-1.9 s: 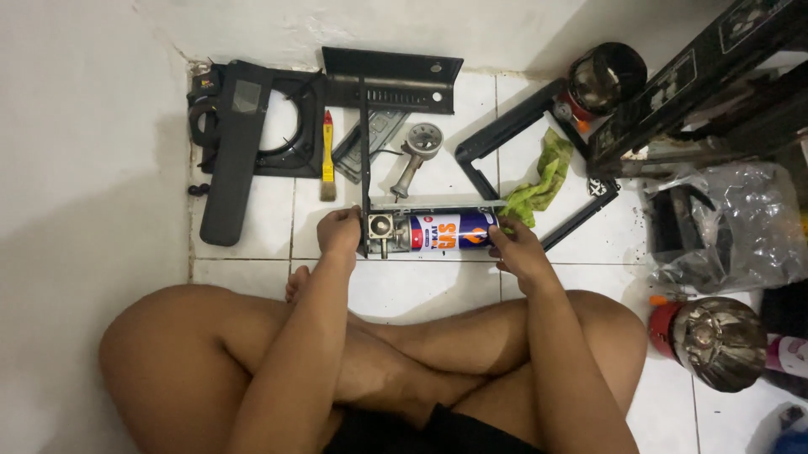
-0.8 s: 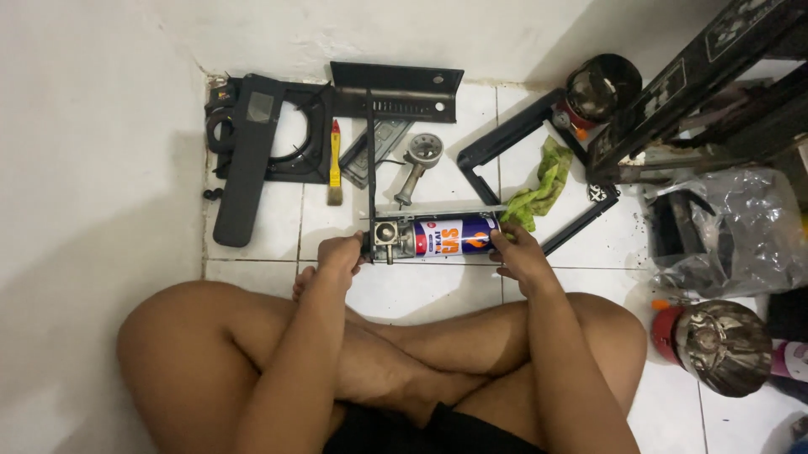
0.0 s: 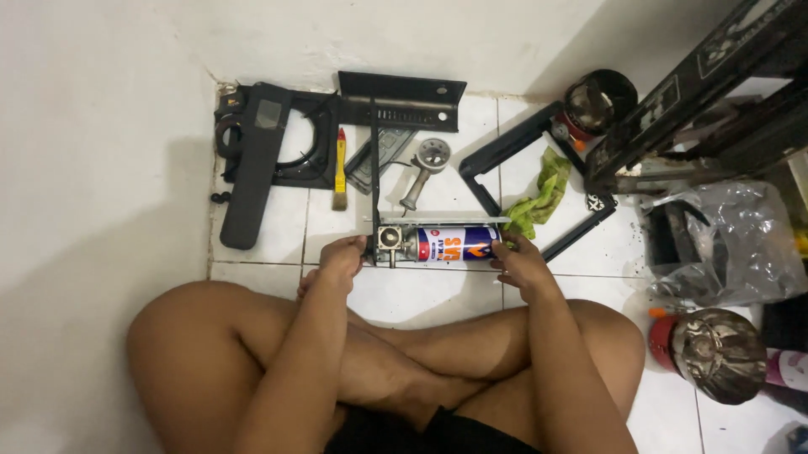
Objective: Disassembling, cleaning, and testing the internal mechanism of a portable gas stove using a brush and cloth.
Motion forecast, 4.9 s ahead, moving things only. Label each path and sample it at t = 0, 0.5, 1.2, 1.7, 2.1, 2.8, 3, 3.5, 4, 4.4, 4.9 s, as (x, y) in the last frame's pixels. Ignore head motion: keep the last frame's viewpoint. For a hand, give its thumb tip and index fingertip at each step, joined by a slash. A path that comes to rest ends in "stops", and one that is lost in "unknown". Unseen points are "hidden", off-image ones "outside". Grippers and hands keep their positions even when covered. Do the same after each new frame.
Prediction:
left hand: (361, 238)/(362, 244) (361, 242)/(365, 253) (361, 240)/(364, 252) (359, 244)/(363, 248) (362, 245)/(362, 243) (357, 248)/(362, 242) (356, 246)/(361, 246) (360, 250)/(359, 246) (396, 237)/(362, 220) (372, 231)/(363, 226) (370, 231)/(369, 229)
right hand: (495, 240)/(505, 236) (493, 237)/(505, 236) (494, 235)/(506, 236) (494, 235)/(505, 236) (494, 235)/(505, 237) (493, 235)/(504, 237) (494, 235)/(505, 237) (486, 240)/(491, 242) (487, 243)/(492, 241) (483, 243)/(494, 248) (498, 238)/(498, 248)

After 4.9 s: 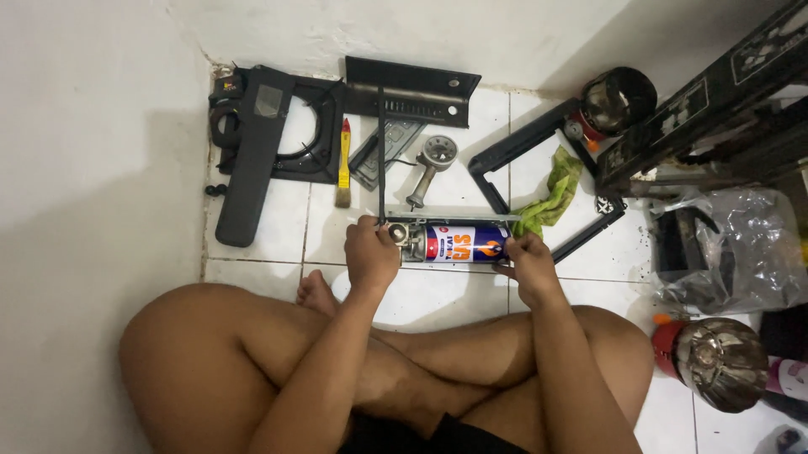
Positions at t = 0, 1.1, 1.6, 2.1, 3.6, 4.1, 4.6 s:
left hand: (381, 228)/(379, 226) (413, 236)/(380, 226) (411, 238)/(377, 225) (365, 235)/(361, 228) (362, 230)/(368, 242) (362, 234)/(365, 230) (363, 238)/(370, 230)
right hand: (512, 239)/(511, 249) (502, 233)/(499, 242) stops

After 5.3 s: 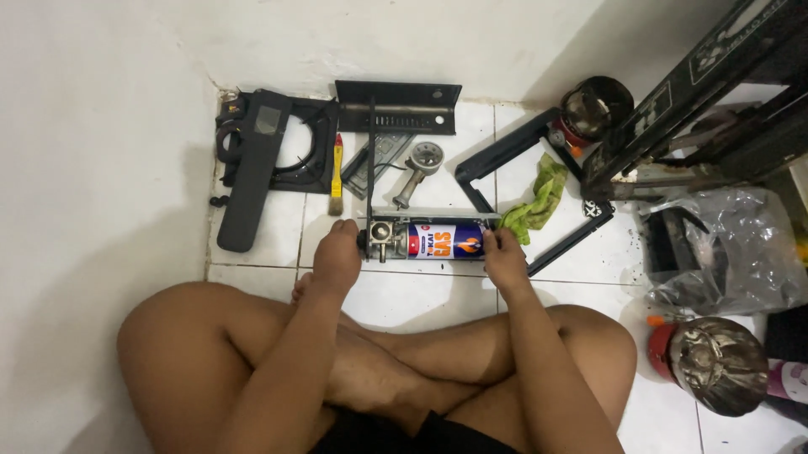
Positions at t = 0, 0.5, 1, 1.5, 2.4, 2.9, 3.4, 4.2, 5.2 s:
butane gas canister: (446, 241) (444, 240) (441, 241) (441, 241) (439, 245) (444, 250) (444, 247) (445, 247) (642, 229)
left hand: (351, 243)/(353, 240) (392, 235)/(359, 229) (396, 238)/(362, 231) (396, 235)/(363, 232) (370, 246)/(361, 235) (369, 246)/(358, 238) (359, 227)/(362, 232) (375, 226)/(366, 224) (369, 238)/(366, 230)
right hand: (488, 233)/(484, 244) (485, 234)/(489, 242) (485, 235)/(489, 244) (485, 236)/(489, 243) (480, 232)/(486, 247) (485, 233)/(483, 245) (489, 232)/(487, 244) (489, 230)/(491, 238) (589, 231)/(629, 226)

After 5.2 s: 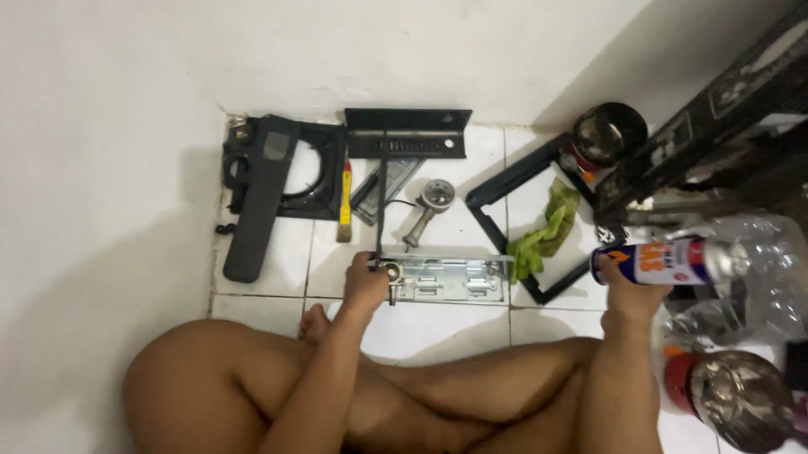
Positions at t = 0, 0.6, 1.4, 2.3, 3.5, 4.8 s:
butane gas canister: (664, 262) (648, 275) (658, 266) stops
green cloth: (544, 235) (544, 235) (541, 229) (402, 198) (431, 210) (431, 210)
left hand: (383, 270)/(378, 260) (378, 282)/(372, 277) (382, 254)/(362, 244) (378, 234)/(344, 212) (340, 239)/(327, 231) (364, 210)/(358, 221)
right hand: (608, 262)/(649, 257) (604, 262)/(647, 288) (531, 245)/(561, 226) (410, 217)/(419, 195) (501, 350)/(501, 322) (560, 309)/(558, 278)

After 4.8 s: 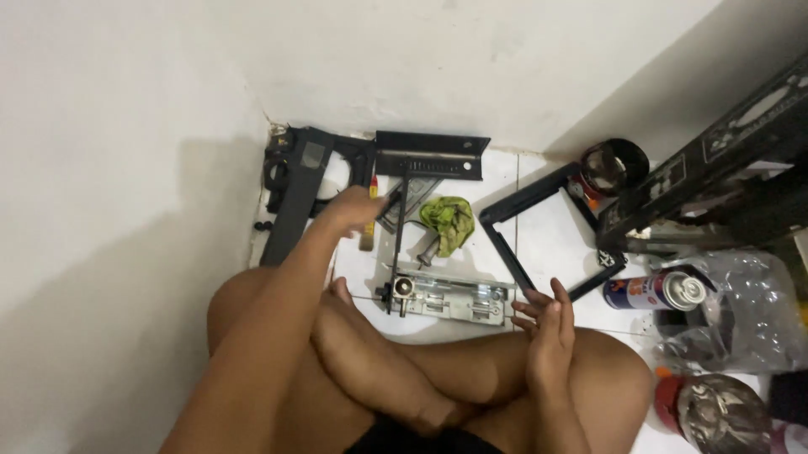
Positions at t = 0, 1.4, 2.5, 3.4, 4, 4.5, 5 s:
yellow brush with red tip: (370, 214) (462, 309) (440, 300) (447, 294) (429, 289) (413, 287) (420, 285)
metal stove mechanism with valve and canister tray: (448, 298) (445, 291) (449, 290) (453, 283) (457, 286) stops
left hand: (388, 210)/(381, 220) (378, 283)/(377, 270) (389, 298)/(381, 287) (381, 292)/(383, 279) (379, 289)/(380, 293) (378, 283)/(379, 290) (377, 278)/(378, 289)
right hand: (554, 304)/(554, 281) (442, 301)/(447, 295) (427, 294)/(431, 294) (439, 287)/(440, 285) (428, 302)/(430, 262) (398, 308)/(411, 258) (399, 305)/(406, 265)

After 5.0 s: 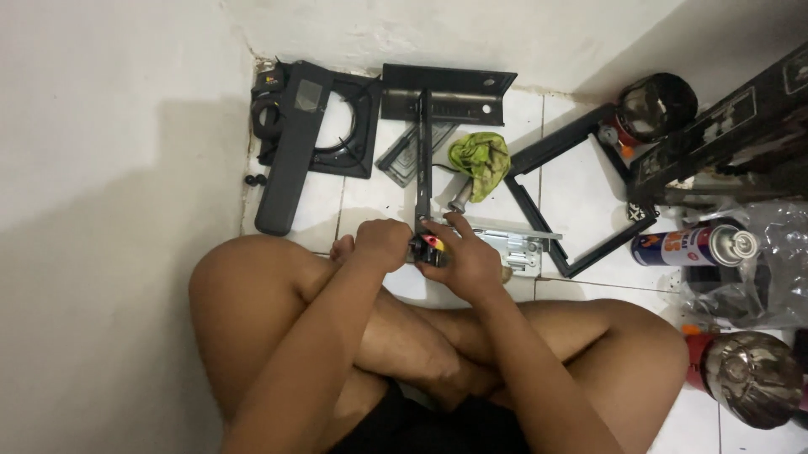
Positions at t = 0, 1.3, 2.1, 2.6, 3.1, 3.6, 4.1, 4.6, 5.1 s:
yellow brush with red tip: (437, 245) (471, 223) (475, 225) (475, 222) (485, 221) (489, 225) (487, 228) (470, 231) (468, 230)
black control knob: (414, 247) (382, 207) stops
long black stove front panel: (424, 174) (425, 168) (441, 166) (442, 162) (429, 147) (426, 150) (429, 137) (438, 135) (427, 140)
metal stove mechanism with valve and canister tray: (486, 248) (471, 242) (470, 244) (469, 244) (474, 242) (475, 246) (474, 249) (467, 250) (464, 249)
left hand: (392, 240)/(394, 252) (427, 250)/(420, 233) (424, 245)/(414, 219) (429, 236)/(414, 215) (386, 203)/(388, 193) (378, 200)/(379, 191) (375, 177)/(374, 166) (399, 194)/(395, 182) (427, 220)/(426, 212)
right hand: (420, 269)/(426, 225) (471, 232)/(467, 218) (470, 226)/(466, 213) (475, 225)/(467, 212) (480, 220)/(476, 214) (479, 223)/(479, 216) (473, 230)/(476, 223) (463, 235)/(463, 222) (466, 241)/(461, 223)

